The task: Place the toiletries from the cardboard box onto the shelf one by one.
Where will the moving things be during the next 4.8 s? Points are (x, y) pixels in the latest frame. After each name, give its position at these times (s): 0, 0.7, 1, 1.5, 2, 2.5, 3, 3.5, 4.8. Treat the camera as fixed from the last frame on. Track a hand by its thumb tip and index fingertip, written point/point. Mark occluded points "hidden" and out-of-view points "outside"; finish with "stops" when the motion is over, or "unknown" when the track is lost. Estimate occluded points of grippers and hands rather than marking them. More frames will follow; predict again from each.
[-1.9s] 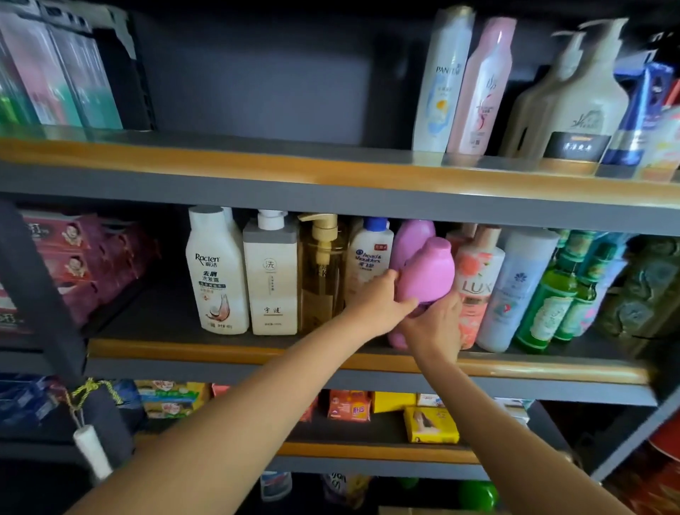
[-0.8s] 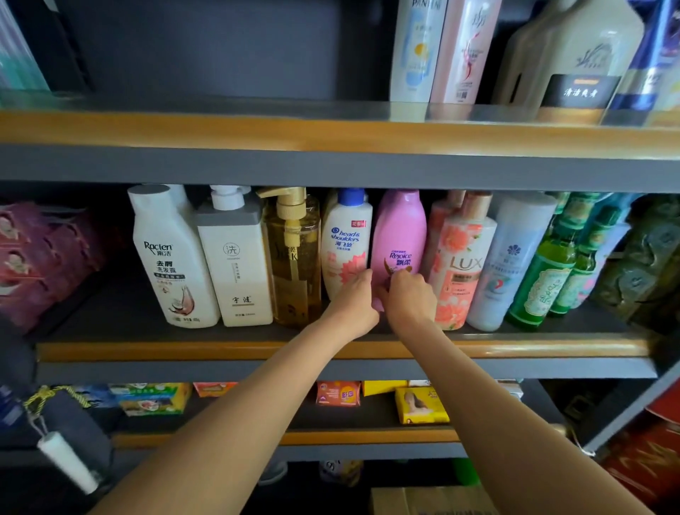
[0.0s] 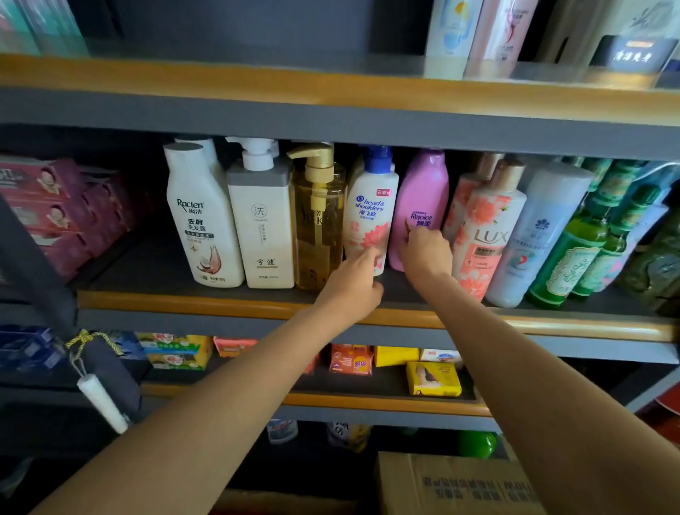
large pale pink shampoo bottle: hidden outside outside outside (204, 383) (140, 291) (213, 270) (248, 2) outside
left hand: (374, 278)/(381, 251) outside outside outside (259, 375)/(251, 312) (162, 216)/(215, 206) (241, 209)/(254, 189) (273, 123)/(288, 72) outside
right hand: (413, 237)/(416, 240) outside outside outside (224, 298)/(242, 302) (212, 221)/(217, 245) (221, 277)/(239, 260) (260, 71)/(268, 30) outside

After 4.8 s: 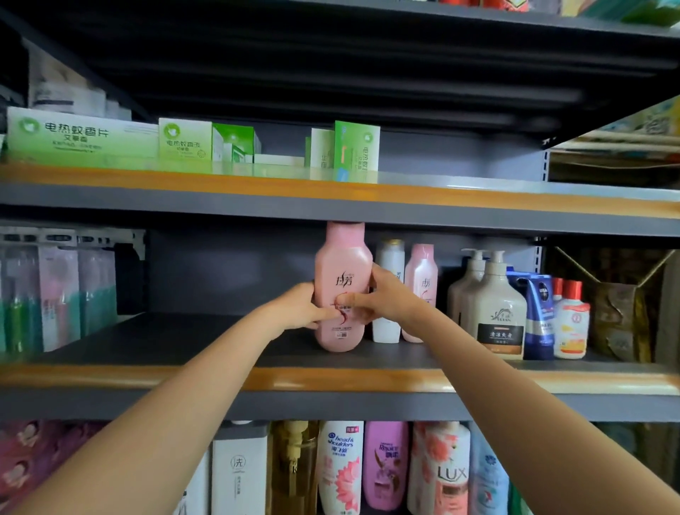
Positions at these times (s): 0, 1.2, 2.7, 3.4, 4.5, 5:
large pale pink shampoo bottle: (342, 287) (134, 339) (102, 468) (140, 440) hidden hidden
left hand: (341, 315)/(338, 294) (207, 409)/(211, 361) outside/(109, 470) (141, 477)/(137, 443) outside outside
right hand: (336, 302)/(343, 279) (165, 386)/(204, 310) outside outside outside outside

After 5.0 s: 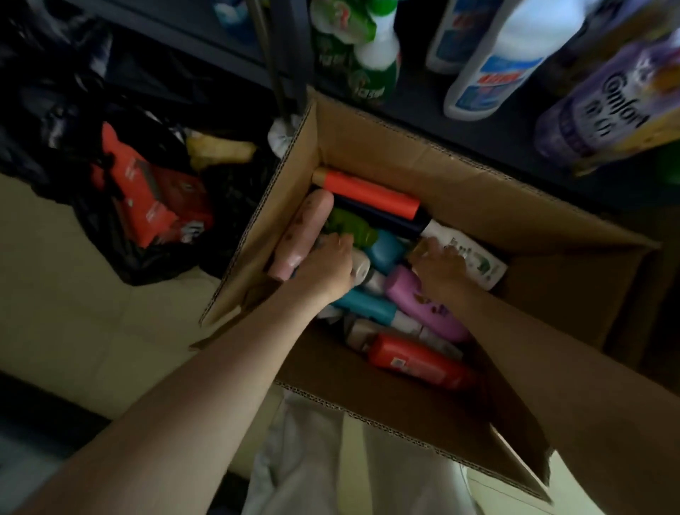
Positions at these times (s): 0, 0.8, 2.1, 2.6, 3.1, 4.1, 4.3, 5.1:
red shampoo bottle with gold cap: hidden (449, 270) (449, 270) (449, 270) (449, 270) (449, 270) (449, 270) (461, 298)

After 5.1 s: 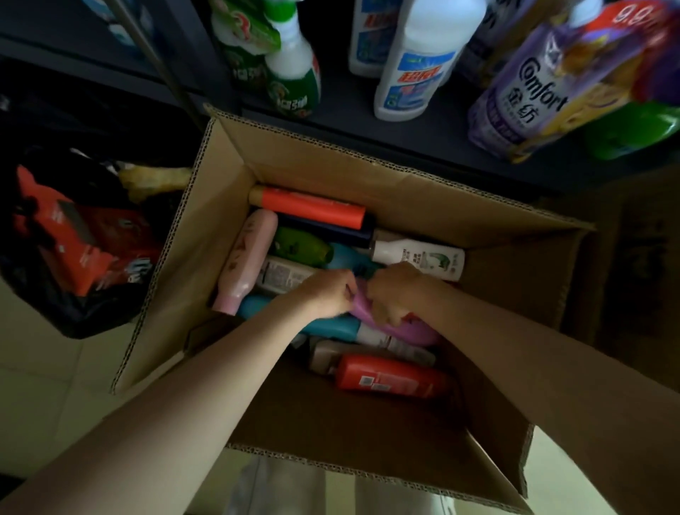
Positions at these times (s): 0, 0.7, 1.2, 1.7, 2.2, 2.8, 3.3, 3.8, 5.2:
red shampoo bottle with gold cap: (404, 299) (429, 344) hidden hidden hidden hidden hidden hidden hidden
left hand: (349, 298)/(354, 292) (366, 392)/(337, 353) unknown
right hand: (385, 321)/(382, 316) (412, 325)/(408, 305) unknown

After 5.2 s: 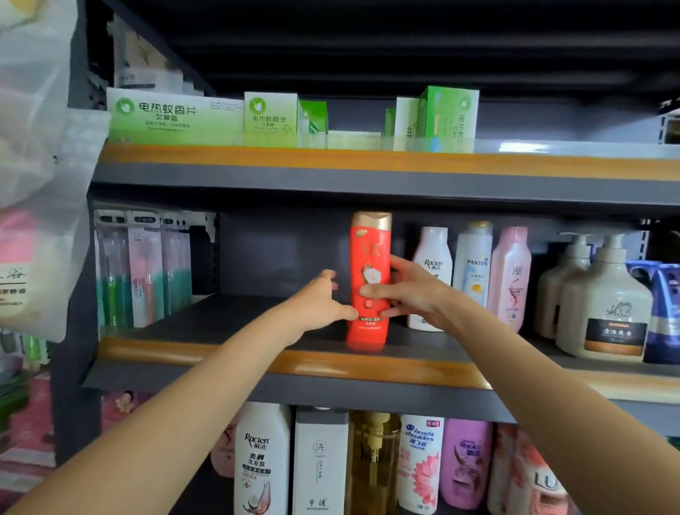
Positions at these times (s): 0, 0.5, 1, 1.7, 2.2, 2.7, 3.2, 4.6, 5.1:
red shampoo bottle with gold cap: (370, 281) (363, 276) (374, 274) (379, 262) stops
bright pink Rejoice shampoo bottle: hidden hidden hidden hidden outside outside outside (253, 364) (337, 415)
left hand: (360, 313)/(336, 269) (356, 326)/(355, 286) (367, 322)/(362, 285) (351, 326)/(357, 291) outside outside outside (320, 410)/(269, 355) (337, 432)/(351, 383)
right hand: (357, 294)/(359, 267) (354, 319)/(374, 291) (368, 316)/(373, 306) (375, 309)/(362, 307) outside outside outside (253, 455)/(299, 393) (294, 491)/(323, 405)

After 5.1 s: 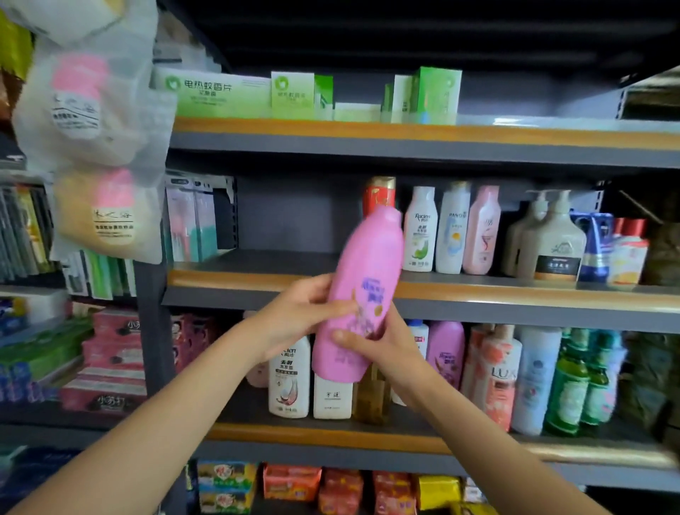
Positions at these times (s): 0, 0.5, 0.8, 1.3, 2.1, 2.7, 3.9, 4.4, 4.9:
bright pink Rejoice shampoo bottle: (358, 295) (435, 373) (443, 381) (438, 374) (438, 365) (447, 357) stops
teal Rejoice shampoo bottle: hidden hidden hidden hidden hidden hidden outside outside (267, 493)
left hand: (356, 311)/(364, 285) (432, 388)/(429, 359) (442, 382)/(434, 360) (444, 395)/(426, 376) (425, 385)/(418, 382) (422, 387)/(425, 385) outside outside (266, 488)/(290, 489)
right hand: (332, 342)/(344, 303) (427, 397)/(449, 367) (436, 398)/(462, 385) (447, 399)/(463, 395) (452, 390)/(454, 388) (432, 383)/(437, 392) outside outside outside

